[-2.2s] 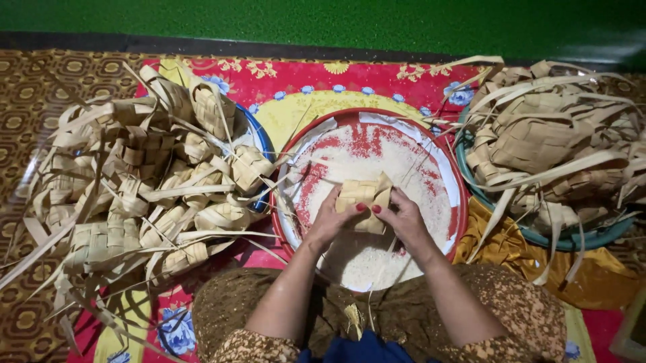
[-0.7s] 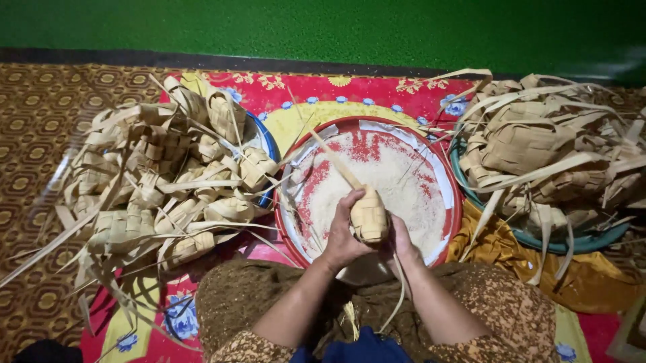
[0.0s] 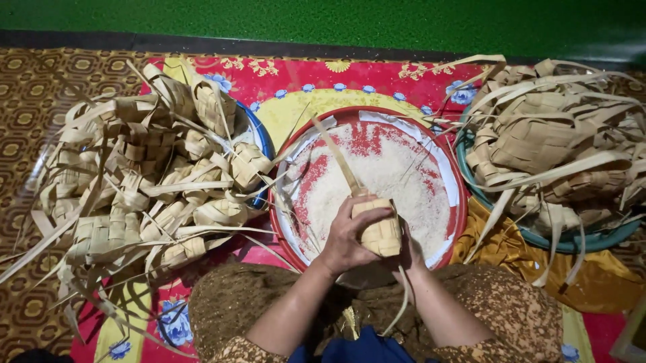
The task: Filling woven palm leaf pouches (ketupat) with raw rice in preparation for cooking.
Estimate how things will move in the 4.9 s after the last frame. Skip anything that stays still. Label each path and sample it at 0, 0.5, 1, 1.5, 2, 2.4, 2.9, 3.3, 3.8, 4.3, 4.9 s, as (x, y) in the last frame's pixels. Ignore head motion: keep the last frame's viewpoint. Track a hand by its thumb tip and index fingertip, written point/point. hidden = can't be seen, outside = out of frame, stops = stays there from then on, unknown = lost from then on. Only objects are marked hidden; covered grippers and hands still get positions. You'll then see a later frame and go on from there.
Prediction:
woven palm leaf pouch: (378, 228) (382, 228) (372, 223) (358, 222) (356, 225) (360, 223) (365, 226) (369, 227) (347, 211) (346, 218) (407, 213)
left hand: (394, 252)/(389, 208) (393, 253)/(395, 211) (372, 255)/(372, 197) (350, 221)/(350, 197) (345, 197)/(352, 195) (367, 223)/(360, 183) (371, 231)/(375, 205) (359, 205)/(367, 198) (322, 185)/(336, 183) (324, 187)/(340, 189) (425, 249)/(377, 179)
right hand: (391, 211)/(378, 215) (389, 205)/(375, 207) (386, 209)/(379, 201) (362, 225)/(368, 206) (369, 232)/(365, 223) (375, 217)/(374, 216) (370, 220)/(372, 215) (384, 212)/(381, 191) (378, 209)/(372, 190) (339, 247)/(349, 196) (408, 199)/(415, 186)

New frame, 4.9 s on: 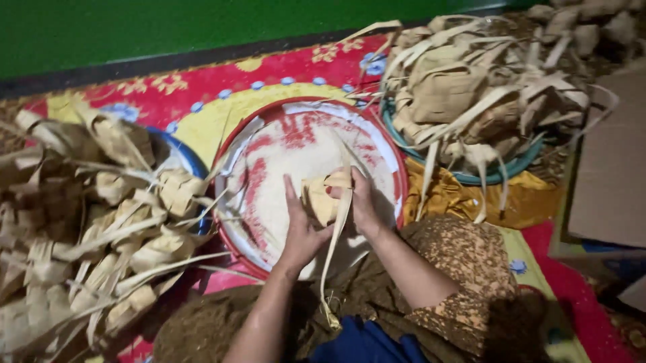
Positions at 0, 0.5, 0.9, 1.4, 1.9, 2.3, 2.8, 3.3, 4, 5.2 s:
woven palm leaf pouch: (325, 198) (415, 152) (513, 85) (479, 48) (454, 56) hidden hidden hidden (429, 63) (429, 63)
woven palm leaf pouch: (180, 193) (180, 193) (180, 193) (180, 193) (180, 193) (180, 193) (173, 191) (202, 164) (279, 205) (289, 218)
left hand: (348, 227)/(285, 173) (361, 254)/(379, 248) (350, 247)/(357, 253) (307, 216)/(310, 211) (269, 205)/(271, 193) (268, 216)/(264, 202) (267, 225)/(263, 225) (224, 198)/(220, 196) (285, 223)/(272, 186) (297, 230)/(284, 187)
right hand: (323, 184)/(327, 169) (418, 150)/(431, 124) (532, 83)/(552, 61) (474, 56)/(490, 34) (462, 56)/(477, 35) (349, 84)/(344, 66) (191, 199)/(192, 188) (187, 140)/(201, 156) (273, 175)/(280, 186) (286, 196)/(284, 183)

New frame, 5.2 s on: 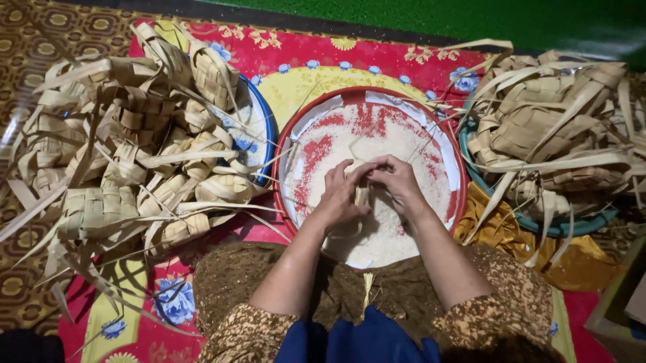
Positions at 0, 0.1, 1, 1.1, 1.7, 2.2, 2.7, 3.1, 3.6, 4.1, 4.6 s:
woven palm leaf pouch: (358, 195) (356, 190) (315, 162) (318, 160) (350, 185) stops
left hand: (368, 208)/(371, 164) (364, 204)/(367, 164) (323, 162)/(294, 128) (327, 164)/(298, 128) (368, 196)/(355, 157) (370, 200)/(368, 167) (372, 196)/(366, 165) (376, 198)/(366, 167) stops
right hand: (370, 172)/(371, 160) (367, 173)/(367, 159) (363, 202)/(357, 189) (331, 224)/(336, 218) (405, 190)/(408, 173) (413, 167)/(401, 161) (427, 123)/(415, 133) (454, 153)/(438, 146) (415, 167)/(402, 164) (434, 120)/(418, 129) (449, 155)/(432, 151)

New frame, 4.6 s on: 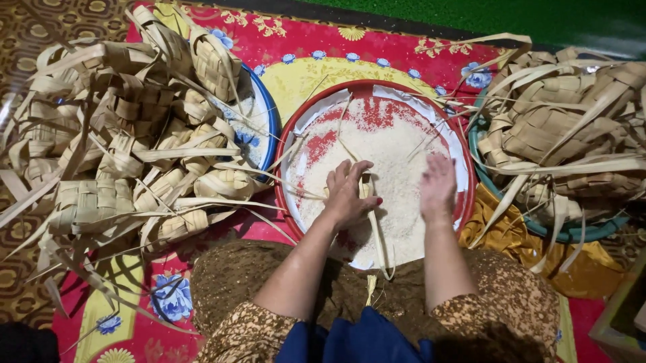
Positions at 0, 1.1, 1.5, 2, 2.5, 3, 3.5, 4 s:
right hand: (456, 157)/(439, 152) (436, 128)/(419, 136) (415, 190)/(424, 200) (421, 168)/(408, 156) (438, 125)/(424, 134) (463, 149)/(442, 143) (412, 169)/(399, 165) (439, 122)/(423, 126)

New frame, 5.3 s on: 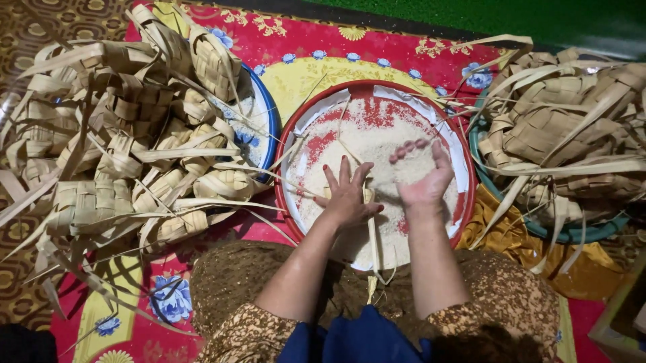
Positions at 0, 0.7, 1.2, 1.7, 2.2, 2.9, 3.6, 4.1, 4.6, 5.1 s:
right hand: (438, 142)/(423, 145) (430, 170)/(421, 160) (412, 168)/(400, 164) (439, 136)/(421, 144) (358, 128)/(352, 118) (392, 143)/(396, 122) (437, 180)/(433, 187) (410, 169)/(400, 166) (410, 147)/(397, 150) (360, 181)/(359, 190)

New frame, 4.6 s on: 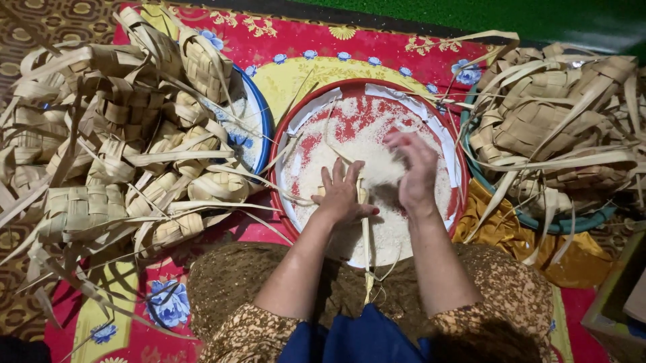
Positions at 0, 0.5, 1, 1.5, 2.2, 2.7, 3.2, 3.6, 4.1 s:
woven palm leaf pouch: (348, 192) (346, 190) (359, 172) (339, 164) (354, 177) (357, 192) (351, 195) stops
left hand: (377, 210)/(363, 164) (375, 209)/(360, 163) (367, 191)/(365, 148) (353, 177)/(322, 132) (368, 194)/(357, 149) (375, 210)/(377, 161) (380, 213)/(371, 167) stops
right hand: (403, 144)/(390, 148) (355, 179)/(354, 189) (357, 183)/(357, 185) (356, 249)/(346, 226) (374, 183)/(372, 181) (371, 177)/(370, 167) (412, 168)/(409, 154) (417, 163)/(408, 161) (439, 139)/(421, 145)

